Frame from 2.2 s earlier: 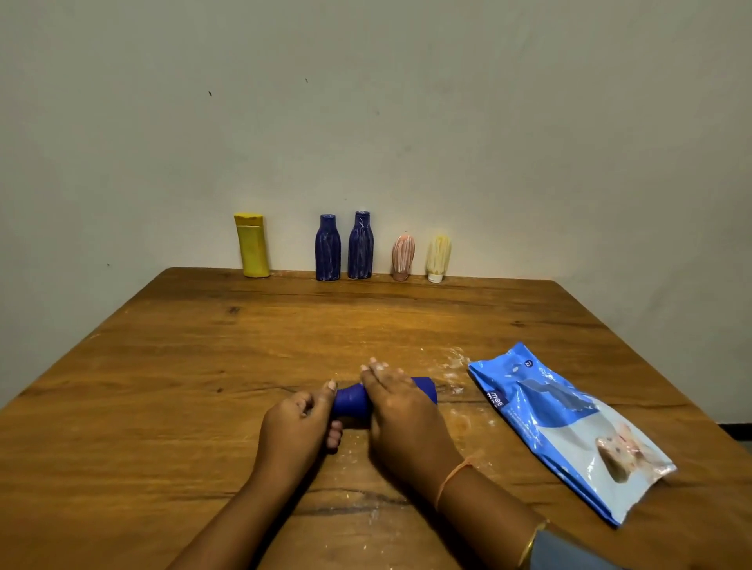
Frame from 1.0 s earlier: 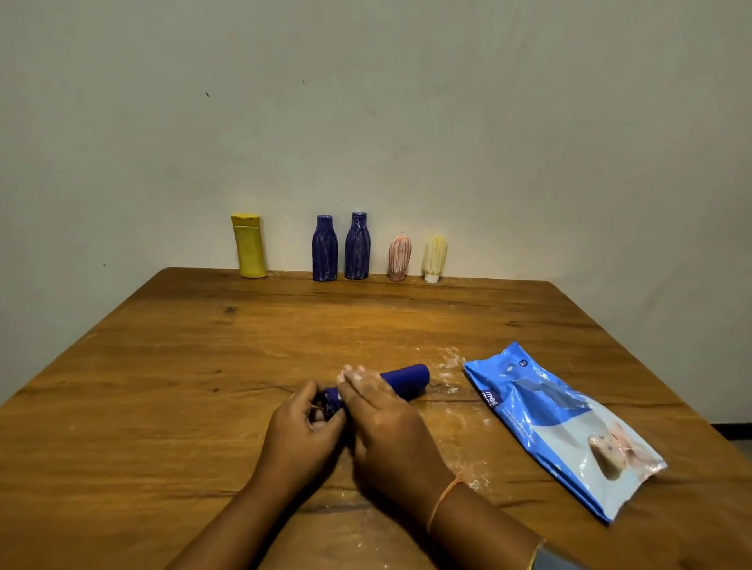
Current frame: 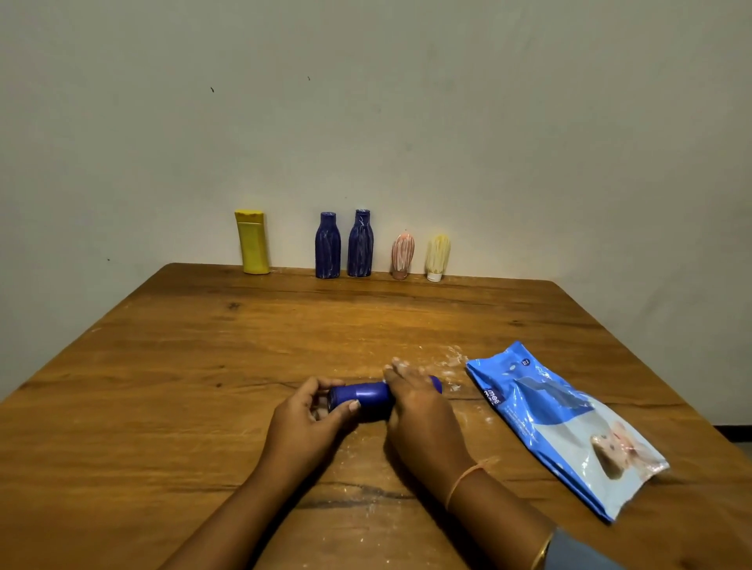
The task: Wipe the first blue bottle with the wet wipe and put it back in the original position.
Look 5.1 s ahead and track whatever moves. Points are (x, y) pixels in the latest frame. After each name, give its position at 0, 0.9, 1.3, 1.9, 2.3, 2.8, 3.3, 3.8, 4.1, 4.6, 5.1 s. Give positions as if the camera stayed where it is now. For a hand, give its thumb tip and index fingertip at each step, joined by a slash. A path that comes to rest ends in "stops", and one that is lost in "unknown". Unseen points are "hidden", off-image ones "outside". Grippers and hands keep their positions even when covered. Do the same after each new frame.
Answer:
blue plastic bottle: (378, 396) (377, 376) (394, 388) (394, 399) (396, 391) (394, 386) (393, 385) (396, 390) (390, 364) (401, 380) (401, 365)
crumpled wet wipe: hidden (414, 378) (403, 314) (404, 348) hidden hidden hidden hidden (462, 354) hidden hidden
left hand: (355, 407)/(349, 392) (376, 368)/(357, 344) (413, 388)/(407, 350) (434, 414)/(423, 369) (431, 425)/(423, 389) (420, 420)/(428, 386) (408, 406)/(420, 356) (406, 391)/(418, 344) (405, 376)/(396, 354) (414, 377)/(424, 357) (425, 380)/(419, 342)
right hand: (394, 393)/(381, 352) (421, 382)/(403, 381) (423, 320)/(391, 301) (401, 356)/(388, 325) (441, 378)/(426, 352) (427, 385)/(410, 355) (432, 394)/(400, 359) (417, 403)/(394, 360) (445, 351)/(432, 343) (402, 341)/(395, 293) (417, 335)/(400, 314)

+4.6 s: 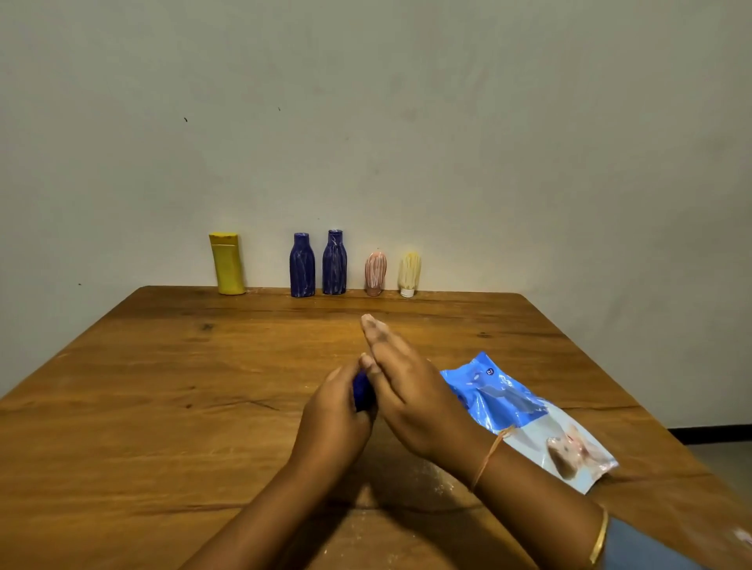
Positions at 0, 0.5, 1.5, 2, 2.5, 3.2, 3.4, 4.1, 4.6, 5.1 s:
blue plastic bottle: (363, 393) (363, 378) (377, 408) (358, 396) (380, 368) (338, 371) (339, 365) (305, 363) (273, 317) (250, 258)
crumpled wet wipe: hidden hidden (416, 350) hidden hidden (367, 437) (377, 431) (406, 397) (377, 370) (352, 340)
left hand: (377, 388)/(385, 369) (387, 392)/(380, 355) (402, 387)/(371, 355) (363, 346)/(365, 354) (403, 370)/(370, 329) (353, 339)/(330, 325) (352, 334)/(330, 319) (282, 324)/(281, 334) (274, 309)/(232, 267) (257, 255)/(252, 237)
right hand: (359, 354)/(355, 309) (374, 348)/(361, 329) (421, 328)/(396, 324) (366, 386)/(365, 343) (366, 397)/(342, 395) (363, 426)/(338, 408) (374, 415)/(354, 401) (412, 394)/(391, 388) (373, 367)/(369, 358) (349, 342)/(341, 348)

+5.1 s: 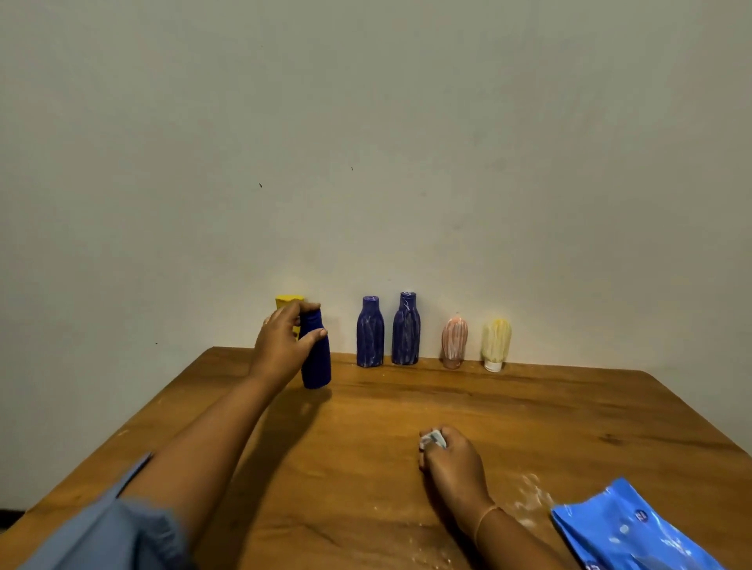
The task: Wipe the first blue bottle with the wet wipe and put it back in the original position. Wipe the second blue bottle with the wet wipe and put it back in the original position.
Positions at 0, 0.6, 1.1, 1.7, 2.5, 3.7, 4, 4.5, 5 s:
blue plastic bottle: (314, 349) (333, 330) (336, 329) (337, 328) (329, 343) stops
blue plastic bottle: (370, 333) (370, 333) (370, 333) (370, 333) (370, 333) (423, 515) (449, 539) (469, 532) (462, 534)
crumpled wet wipe: (432, 441) (438, 441) (438, 442) (439, 442) (439, 442) (466, 453) (455, 489) hidden hidden
left hand: (322, 329)/(318, 308) (331, 311)/(334, 295) (333, 308)/(336, 292) (329, 313)/(339, 290) (364, 302)/(373, 274) (375, 520)/(365, 501) outside/(403, 527) outside/(403, 541) outside/(401, 540)
right hand: (428, 443)/(418, 451) (429, 439)/(420, 450) (431, 439)/(421, 447) (433, 438)/(421, 444) (433, 436)/(422, 444) (471, 463)/(460, 440) (469, 496)/(439, 485) outside/(399, 498) outside/(386, 492)

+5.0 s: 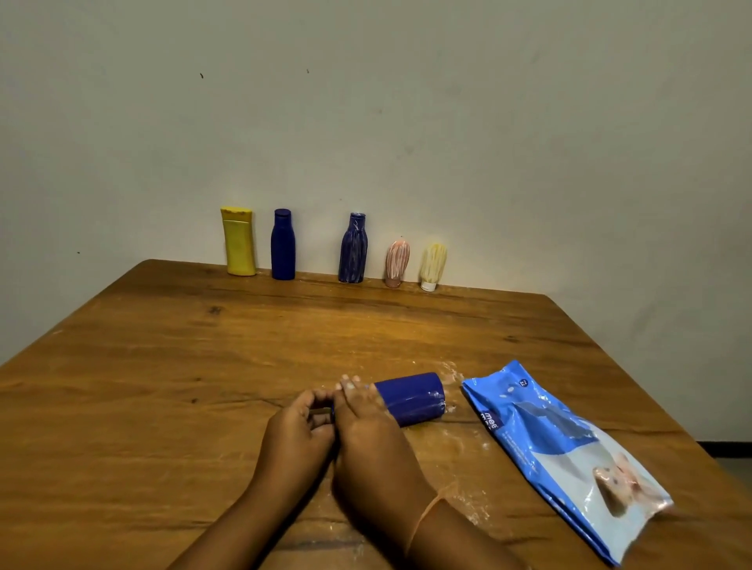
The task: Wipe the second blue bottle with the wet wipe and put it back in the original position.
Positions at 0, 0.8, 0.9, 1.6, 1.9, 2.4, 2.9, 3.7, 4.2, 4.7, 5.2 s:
left hand: (342, 426)/(347, 399) (350, 430)/(344, 398) (349, 427)/(343, 396) (348, 418)/(343, 393) (346, 418)/(345, 397) (339, 422)/(351, 393) (352, 426)/(351, 400) (348, 415)/(347, 413) (345, 405)/(350, 405) (351, 439)/(349, 400) (353, 439)/(354, 405)
right hand: (343, 424)/(336, 364) (403, 403)/(390, 353) (420, 394)/(408, 349) (408, 404)/(399, 352) (373, 417)/(362, 364) (340, 463)/(335, 402) (373, 440)/(365, 381) (341, 449)/(332, 396) (399, 395)/(390, 341) (427, 383)/(415, 344) (382, 414)/(365, 363)

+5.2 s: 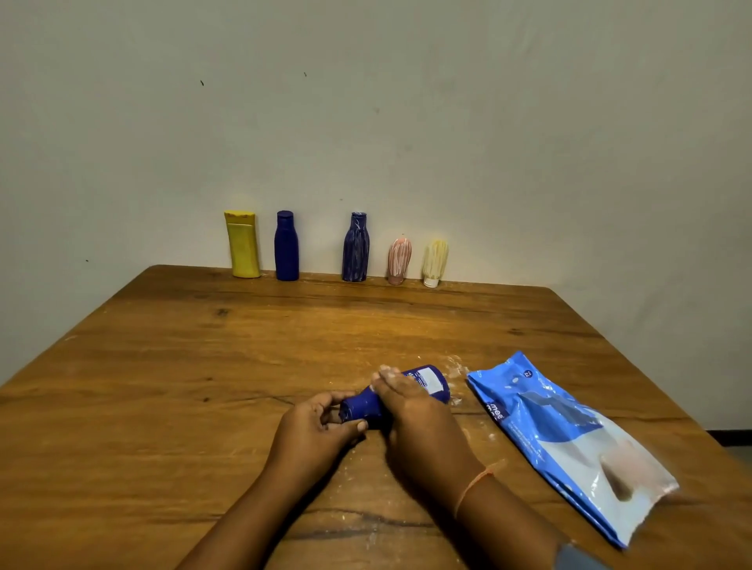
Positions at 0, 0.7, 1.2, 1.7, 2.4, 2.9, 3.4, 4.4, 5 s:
blue plastic bottle: (395, 394) (391, 396) (391, 397) (383, 396) (381, 391) (380, 398) (382, 396) (378, 392) (378, 390)
crumpled wet wipe: hidden hidden (382, 381) (386, 373) (392, 361) (407, 366) (419, 368) (348, 382) (355, 379)
left hand: (362, 432)/(361, 399) (360, 419)/(357, 399) (360, 420)/(359, 403) (361, 425)/(362, 389) (361, 412)/(357, 404) (353, 399)/(356, 398) (355, 421)/(355, 391) (326, 379)/(340, 404) (339, 381)/(341, 418)
right hand: (389, 407)/(371, 358) (438, 392)/(422, 348) (396, 424)/(381, 374) (397, 412)/(385, 359) (395, 395)/(382, 343) (417, 385)/(404, 342) (427, 396)/(418, 347) (349, 431)/(340, 370) (338, 434)/(338, 367)

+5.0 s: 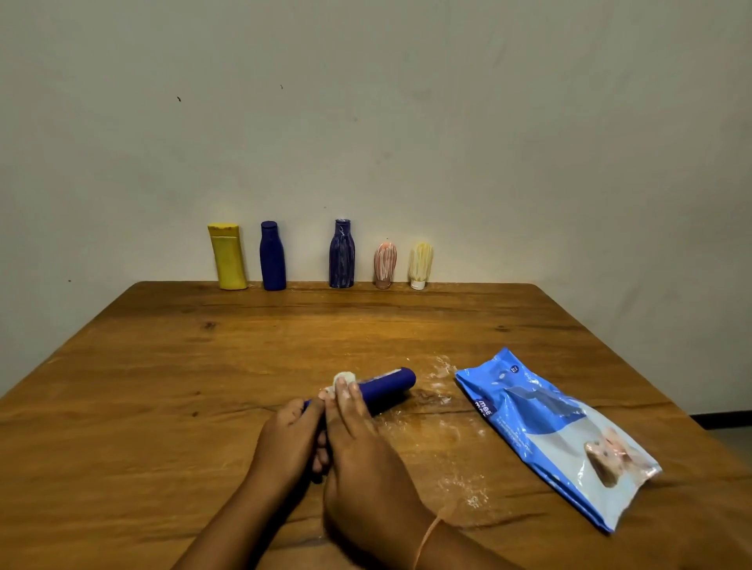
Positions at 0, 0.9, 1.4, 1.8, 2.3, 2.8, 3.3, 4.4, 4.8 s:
blue plastic bottle: (367, 394) (330, 385) (330, 376) (351, 384) (353, 394) (357, 397) (371, 377) (388, 415) (396, 390)
crumpled wet wipe: (342, 383) (372, 365) (363, 360) (377, 357) (374, 364) (374, 365) (386, 364) (420, 322) (400, 316)
left hand: (328, 387)/(331, 423) (337, 367)/(342, 362) (346, 344)/(375, 358) (365, 357)/(393, 365) (373, 357)/(403, 366) (372, 356)/(406, 365) (389, 364)/(402, 353) (393, 356)/(449, 386) (376, 347)/(404, 355)
right hand: (327, 439)/(325, 373) (373, 384)/(371, 343) (362, 421)/(344, 365) (386, 406)/(367, 358) (385, 420)/(358, 377) (393, 407)/(363, 369) (409, 396)/(380, 350) (426, 324)/(404, 307) (426, 358)/(411, 313)

